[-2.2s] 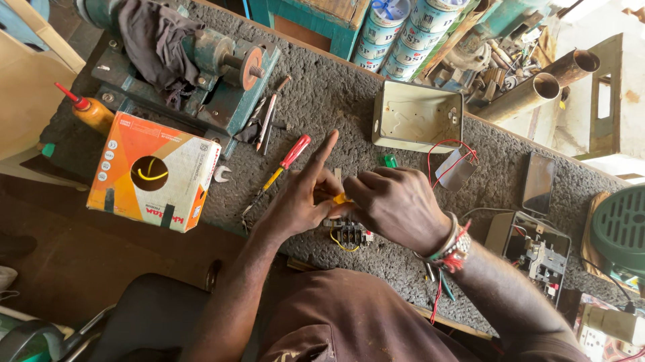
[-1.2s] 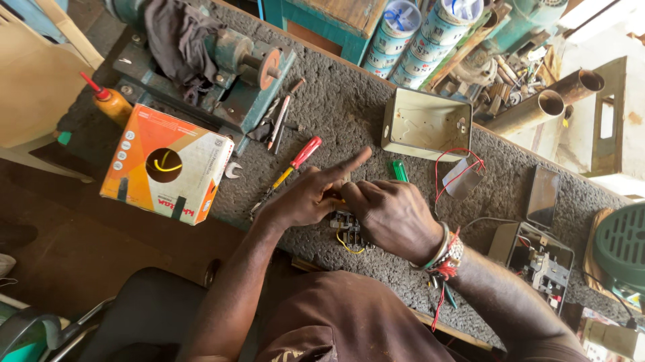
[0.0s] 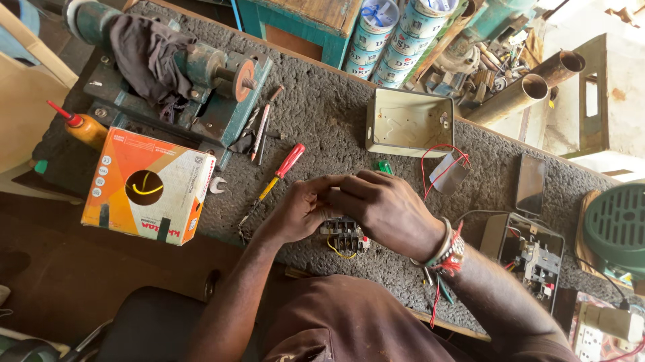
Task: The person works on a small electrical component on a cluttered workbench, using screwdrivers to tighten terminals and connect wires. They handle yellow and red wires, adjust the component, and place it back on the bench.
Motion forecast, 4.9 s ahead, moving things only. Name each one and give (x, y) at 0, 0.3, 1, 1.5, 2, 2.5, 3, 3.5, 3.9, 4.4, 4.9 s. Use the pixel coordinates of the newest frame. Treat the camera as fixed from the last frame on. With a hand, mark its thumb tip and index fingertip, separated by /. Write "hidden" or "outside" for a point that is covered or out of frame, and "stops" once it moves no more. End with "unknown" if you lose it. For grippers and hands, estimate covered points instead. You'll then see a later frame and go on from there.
small yellow screwdriver: (326, 208) (327, 208) (358, 201) (381, 197) (383, 199) (387, 200) (380, 203) (378, 205) (380, 200) (381, 194) (383, 205)
left hand: (342, 210)/(349, 182) (351, 226)/(337, 159) (347, 218)/(359, 177) (387, 207)/(390, 195) (385, 210)/(392, 199) (380, 210)/(390, 202) (378, 210)/(392, 203) (385, 211)/(386, 207) (370, 206)/(373, 204) (379, 214)/(376, 209) (377, 217)/(378, 213)
right hand: (344, 212)/(329, 195) (345, 219)/(335, 199) (329, 215)/(336, 195) (400, 202)/(388, 189) (390, 208)/(386, 194) (382, 206)/(392, 196) (387, 214)/(387, 196) (375, 213)/(399, 199) (386, 213)/(391, 194) (393, 217)/(397, 205) (379, 212)/(377, 196)

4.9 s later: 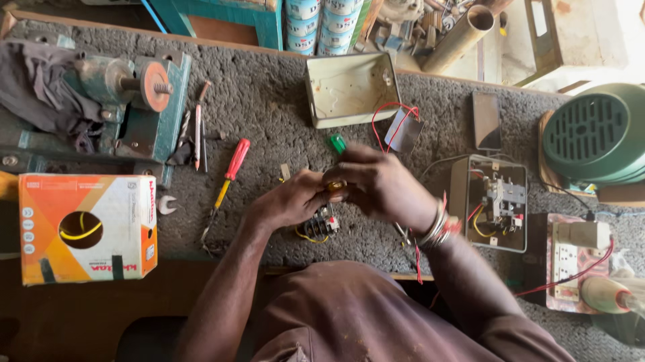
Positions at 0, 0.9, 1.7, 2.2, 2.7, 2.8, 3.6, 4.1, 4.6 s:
small yellow screwdriver: (334, 186) (390, 166) (355, 197) (343, 192) (345, 188) (348, 186) (355, 183) (362, 189) (356, 187)
black contactor with yellow wires: (315, 218) (305, 204) stops
left hand: (339, 195)/(341, 190) (305, 194)/(303, 166) (303, 192)/(279, 177) unknown
right hand: (332, 194)/(324, 179) (409, 154)/(396, 150) (364, 205)/(357, 185) (352, 212)/(349, 186) (356, 203)/(351, 183) (356, 200)/(353, 179) (356, 190)/(353, 177) (358, 198)/(354, 185) (352, 202)/(363, 177)

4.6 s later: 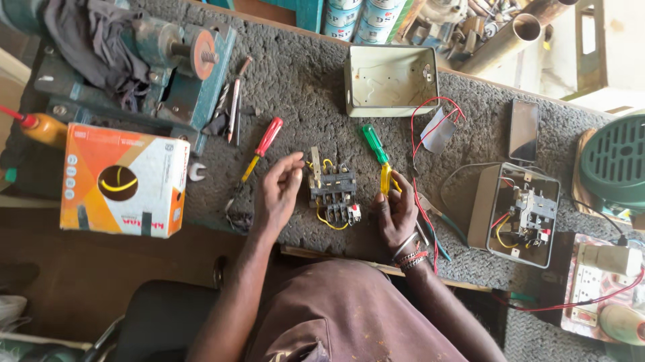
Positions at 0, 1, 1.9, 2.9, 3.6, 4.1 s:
small yellow screwdriver: (385, 182) (379, 187) (377, 185) (372, 182) (370, 170) (374, 173)
left hand: (300, 171)/(300, 154) (322, 210)/(322, 202) (325, 213)/(323, 204) (325, 212)/(321, 203) (317, 211)/(306, 190) (314, 213)/(292, 188)
right hand: (379, 196)/(393, 174) (372, 192)/(384, 169) (371, 191)/(383, 168) (368, 192)/(380, 169) (360, 193)/(357, 174) (329, 212)/(330, 186)

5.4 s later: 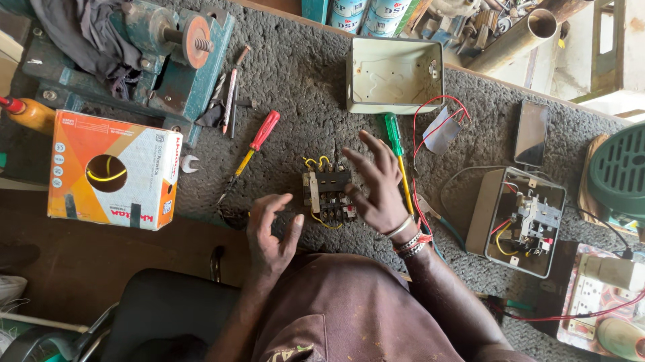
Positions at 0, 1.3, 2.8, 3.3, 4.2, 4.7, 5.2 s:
red test lead wires: (414, 169) (414, 169) (436, 222) (412, 208) (399, 230) (400, 229) (424, 227)
left hand: (302, 215)/(288, 194) (338, 223)/(304, 169) (487, 159)/(493, 165) (443, 164)/(444, 171) (414, 215)/(423, 209) (417, 219)/(422, 212) (448, 237)/(450, 227)
right hand: (349, 192)/(343, 160) (368, 231)/(374, 196) (481, 327)/(485, 323) (600, 292)/(613, 291) outside outside (452, 252)/(460, 234)

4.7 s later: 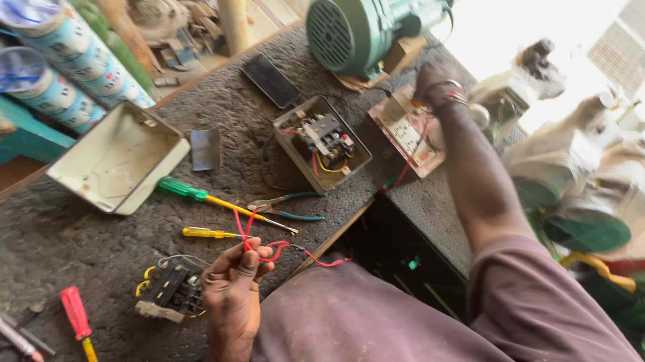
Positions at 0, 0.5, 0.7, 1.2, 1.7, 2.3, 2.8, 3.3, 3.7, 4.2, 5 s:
red test lead wires: (274, 249) (276, 237) (281, 232) (279, 246) (282, 260) (203, 299) (151, 180) (120, 224) stops
left hand: (252, 255)/(254, 243) (282, 243)/(277, 232) (273, 241)/(271, 231) (241, 243)/(244, 241) (242, 263)/(240, 257) outside/(123, 361) (37, 204)/(38, 208) (106, 266)/(103, 267) (115, 268)/(121, 269) stops
right hand: (421, 86)/(429, 83) (287, 257)/(281, 237) (292, 243)/(286, 232) (320, 234)/(314, 228) (315, 232)/(308, 230) (276, 188)/(273, 192) (154, 143)/(155, 133) (178, 213)/(168, 212) (169, 220)/(147, 230) (164, 233)/(141, 241) (164, 236)/(140, 242)

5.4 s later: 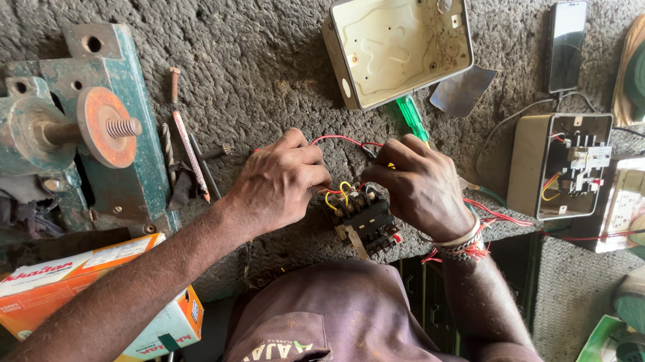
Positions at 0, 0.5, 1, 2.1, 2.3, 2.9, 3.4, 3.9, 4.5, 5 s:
red test lead wires: (365, 146) (360, 148) (360, 146) (361, 146) (361, 146) (360, 146) (360, 145) (361, 143) (369, 147) (507, 298)
left hand: (309, 179)/(319, 182) (305, 180)/(317, 179) (305, 181)/(316, 179) (308, 183)/(315, 182) (306, 180)/(316, 180) (304, 180)/(315, 180) (306, 182)/(315, 181) (307, 182)/(314, 181) (320, 178)/(319, 174) (386, 270)/(384, 276)
right hand: (389, 183)/(365, 178) (376, 183)/(358, 175) (371, 183)/(356, 174) (374, 183)/(357, 175) (372, 184)/(356, 175) (371, 184)/(356, 175) (373, 180)/(356, 173) (374, 179)/(356, 175) (384, 160)/(372, 166) outside

